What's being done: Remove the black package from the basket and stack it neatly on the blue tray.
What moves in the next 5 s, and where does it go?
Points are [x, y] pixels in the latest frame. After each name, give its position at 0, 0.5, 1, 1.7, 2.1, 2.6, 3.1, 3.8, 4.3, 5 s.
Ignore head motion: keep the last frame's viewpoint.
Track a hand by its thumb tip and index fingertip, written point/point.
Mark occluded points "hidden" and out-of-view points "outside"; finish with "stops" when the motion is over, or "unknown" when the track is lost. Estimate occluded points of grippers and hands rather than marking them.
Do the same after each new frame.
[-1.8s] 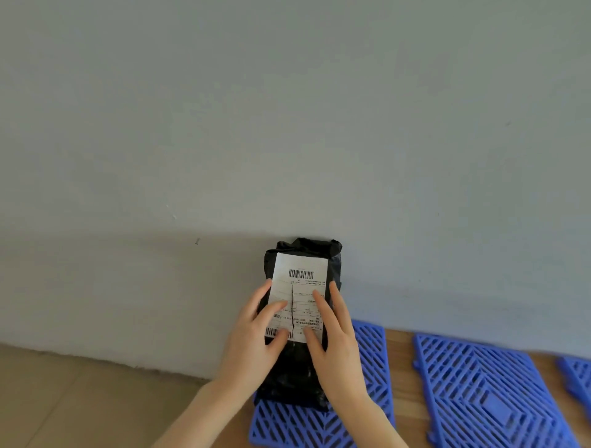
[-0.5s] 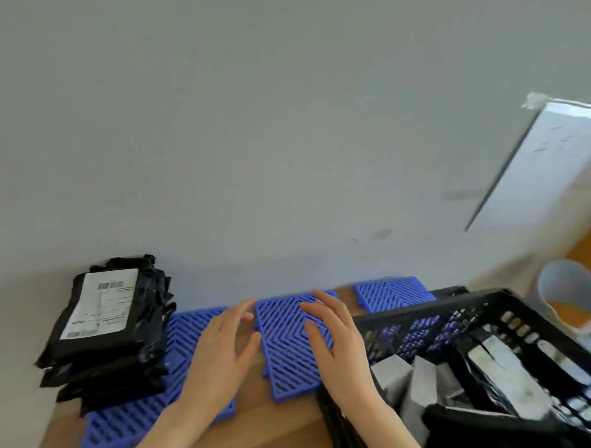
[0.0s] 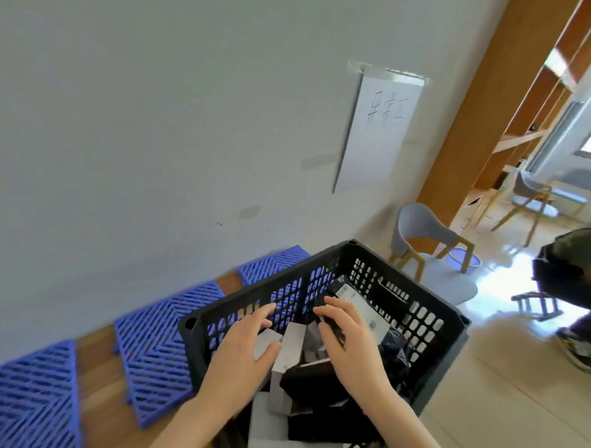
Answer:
black package with torn label: [360, 319] [360, 319] [355, 320] [272, 287] [70, 356] [5, 391] [40, 404] [42, 405] [52, 400] [39, 384]
left hand: [279, 340]/[275, 301] [344, 332]/[337, 300] [357, 322]/[343, 302] [270, 325]/[252, 277] [62, 423]/outside outside [24, 418]/[12, 386] [25, 433]/[26, 395] outside [24, 427]/outside
right hand: [319, 325]/[311, 310] [369, 305]/[363, 289] [359, 314]/[351, 288] [281, 281]/[287, 237] [82, 352]/[66, 300] [25, 385]/[7, 325] [58, 404]/[46, 369] [52, 413]/[41, 382] outside/[48, 438] [34, 418]/[32, 381]

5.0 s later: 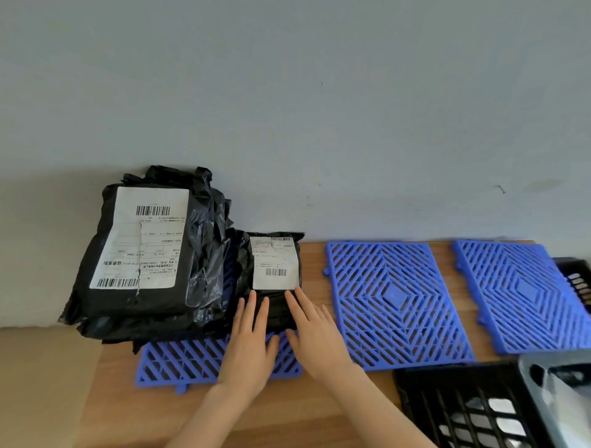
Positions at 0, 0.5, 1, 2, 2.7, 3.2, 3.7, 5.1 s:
black package with creased label: outside outside outside outside outside outside outside [284, 295]
left hand: [279, 329]/[263, 292] [480, 325]/[477, 282] outside outside outside outside outside [284, 316]/[275, 289]
right hand: [286, 325]/[288, 288] [501, 332]/[487, 295] outside outside outside outside outside [288, 331]/[296, 293]

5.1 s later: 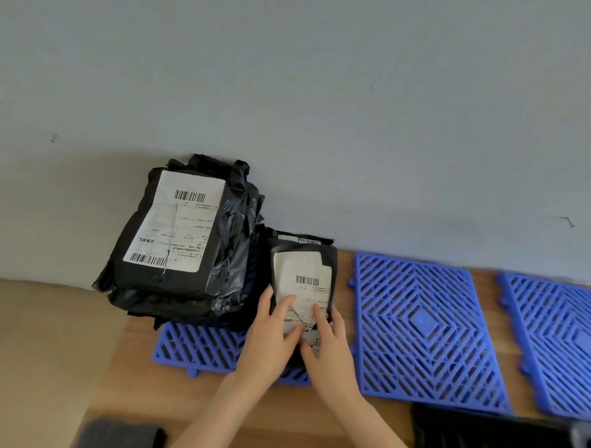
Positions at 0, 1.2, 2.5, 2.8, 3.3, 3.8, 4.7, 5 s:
black package with creased label: [303, 300] [296, 271] [272, 251] stops
flat black package with white label: outside outside outside outside outside outside outside [392, 329]
left hand: [300, 322]/[295, 292] [291, 356]/[281, 305] outside outside outside outside outside [386, 385]/[396, 345]
right hand: [302, 338]/[316, 300] [294, 340]/[312, 301] outside outside outside outside outside [424, 383]/[444, 321]

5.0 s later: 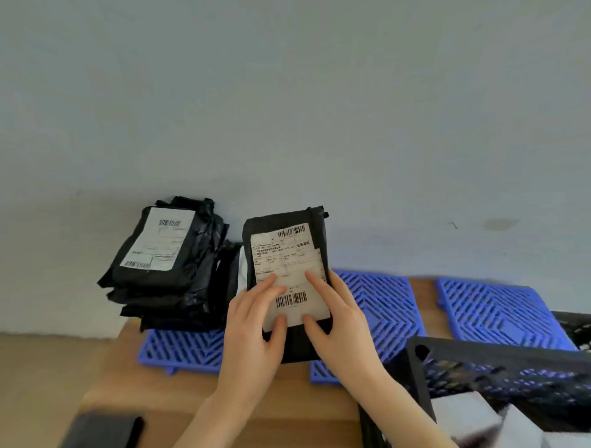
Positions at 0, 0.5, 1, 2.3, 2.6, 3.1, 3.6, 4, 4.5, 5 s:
flat black package with white label: [288, 285] [259, 305] [260, 286] [260, 275] [246, 266] stops
left hand: [282, 319]/[282, 287] [243, 325]/[249, 304] [239, 304]/[242, 283] [238, 329]/[243, 284] [290, 302]/[297, 273] [574, 401]/outside outside outside outside outside
right hand: [304, 313]/[308, 269] [257, 324]/[264, 290] [255, 303]/[261, 271] [252, 314]/[260, 277] [310, 297]/[311, 268] outside outside outside outside outside

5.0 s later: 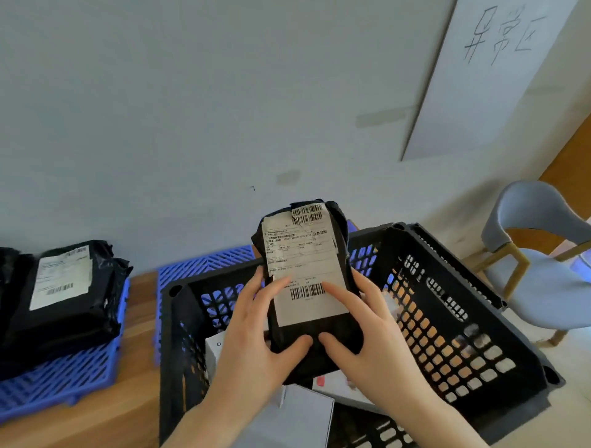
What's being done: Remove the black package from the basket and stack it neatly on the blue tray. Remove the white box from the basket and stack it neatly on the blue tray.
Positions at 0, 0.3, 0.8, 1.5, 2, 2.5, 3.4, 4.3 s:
black package with double-barcode label: [305, 286] [193, 250] [35, 283] [43, 279] [42, 274] stops
white power bank box: [288, 351] [288, 351] [288, 351] [288, 351] [288, 351] [288, 351] [288, 351] [291, 329]
left hand: [308, 336]/[293, 279] [184, 307]/[151, 257] [15, 324]/outside [16, 302]/[23, 280] [31, 350]/[23, 310] [27, 351]/[18, 301] [266, 350]/[266, 304] [288, 324]/[288, 295]
right hand: [320, 332]/[320, 283] [201, 306]/[195, 251] [24, 319]/[19, 286] [23, 317]/[25, 279] [26, 347]/[37, 309] [25, 339]/[28, 299] [285, 330]/[278, 311] [298, 333]/[291, 297]

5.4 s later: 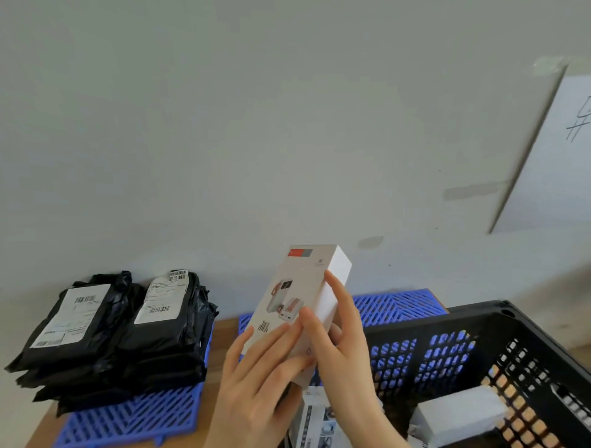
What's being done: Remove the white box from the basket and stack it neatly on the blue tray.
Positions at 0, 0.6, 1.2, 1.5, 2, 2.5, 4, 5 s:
white power bank box: [297, 309] [260, 313] [234, 295] [243, 294] [246, 326] [250, 326] [255, 325] [255, 325]
left hand: [305, 375]/[312, 353] [265, 385]/[241, 309] [243, 348]/[219, 296] [254, 342]/[235, 298] [257, 352]/[234, 324] [260, 355]/[243, 325] [355, 347]/[357, 331] outside
right hand: [301, 312]/[323, 272] [293, 309]/[301, 278] [246, 312]/[269, 266] [254, 306]/[263, 262] [260, 338]/[255, 308] [264, 338]/[258, 311] [378, 335]/[366, 338] outside

